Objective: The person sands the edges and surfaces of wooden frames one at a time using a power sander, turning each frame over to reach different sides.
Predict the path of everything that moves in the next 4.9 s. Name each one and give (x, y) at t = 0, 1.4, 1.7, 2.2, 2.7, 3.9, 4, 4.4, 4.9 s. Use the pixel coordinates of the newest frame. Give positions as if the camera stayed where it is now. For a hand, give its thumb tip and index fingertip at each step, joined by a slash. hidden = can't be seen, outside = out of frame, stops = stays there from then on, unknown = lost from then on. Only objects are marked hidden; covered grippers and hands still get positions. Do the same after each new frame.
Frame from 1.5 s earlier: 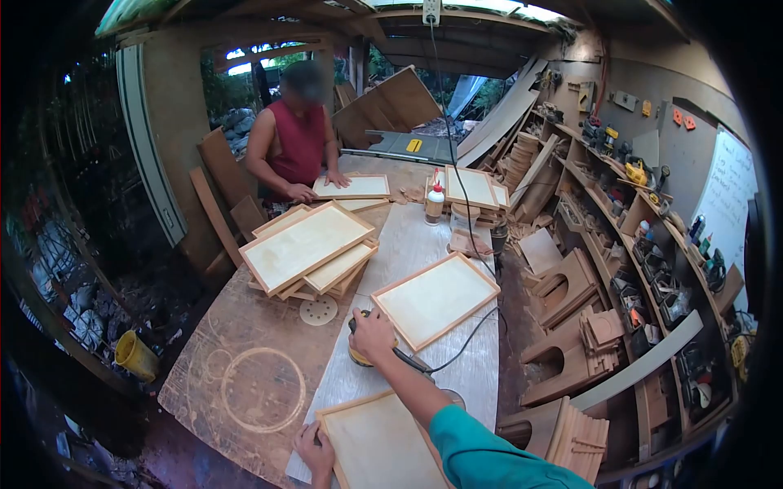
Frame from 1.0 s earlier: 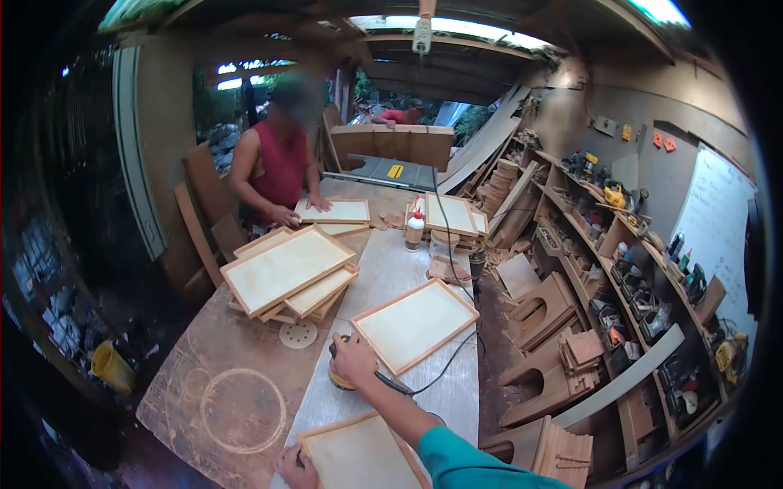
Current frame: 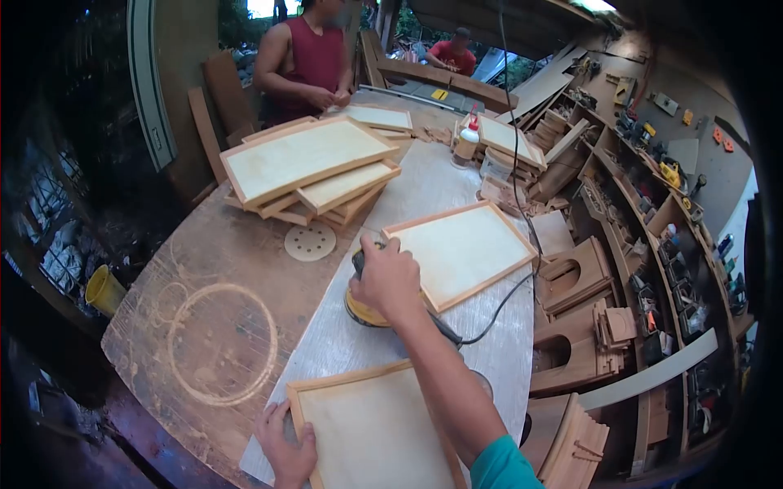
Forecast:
yellow and black power sander: (376, 297) hidden (398, 289) (391, 298) (387, 296) stops
wooden frame with pale panel: (376, 440) hidden (373, 405) (389, 444) (392, 447) (393, 446) (391, 442) (389, 435) (391, 433)

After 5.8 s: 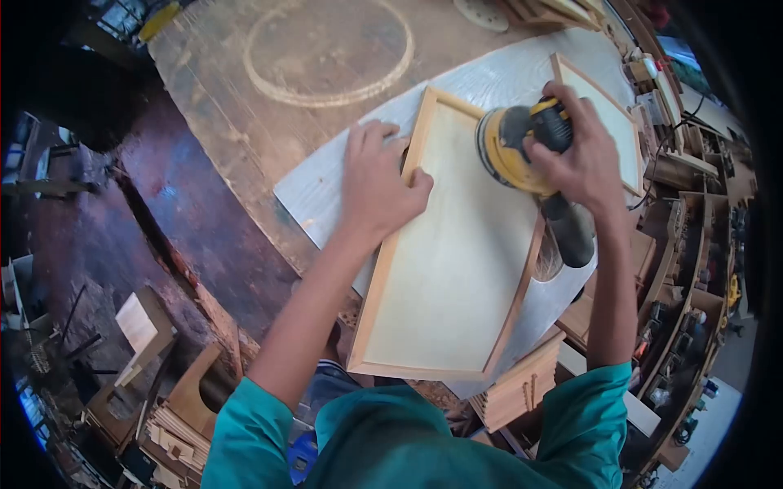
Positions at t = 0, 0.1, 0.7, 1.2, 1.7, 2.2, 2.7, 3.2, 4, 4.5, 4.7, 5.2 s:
yellow and black power sander: (526, 148) (531, 144) (544, 157) (534, 148) (531, 148) (498, 151) (484, 149) (483, 152) (484, 155) (492, 153) (496, 159) (483, 151)
wooden frame with pale panel: (450, 251) (455, 253) (454, 258) (459, 260) (460, 257) (461, 292) (460, 291) (455, 283) (450, 250) (439, 253) (439, 269) (451, 262)
left hand: (416, 167)/(409, 132) (421, 140)/(416, 99) (432, 118)/(432, 96) (435, 109)/(435, 81) (437, 96)/(434, 94) (404, 180)/(370, 139) (401, 189)/(374, 153) (399, 188)/(373, 153) (391, 188)/(368, 156) (386, 183)/(367, 154) (396, 187)/(372, 159) (393, 134)/(395, 116)
right hand: (536, 143)/(546, 91) (532, 139)/(547, 89) (530, 141)/(552, 94) (534, 138)/(553, 90) (533, 142)/(548, 96) (497, 143)/(508, 85) (468, 120)/(490, 61) (466, 119)/(487, 60) (470, 127)/(487, 61) (477, 126)/(488, 61) (480, 131)/(497, 66) (472, 121)/(502, 59)

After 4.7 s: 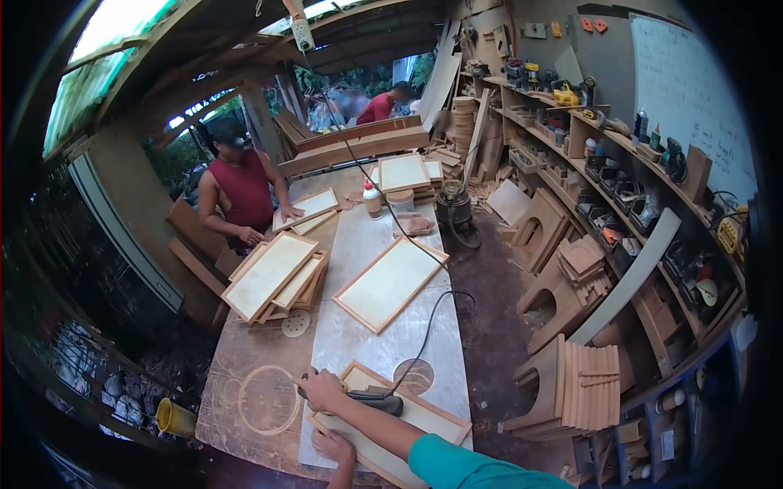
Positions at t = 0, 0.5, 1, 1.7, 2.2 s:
left hand: (332, 428)/(317, 427) (314, 413)/(310, 407) (315, 413)/(311, 407) (312, 414)/(312, 409) (319, 412)/(309, 410)
right hand: (313, 397)/(296, 377) (310, 397)/(296, 371) (307, 399)/(298, 372) (306, 396)/(297, 370) (315, 379)/(307, 356)

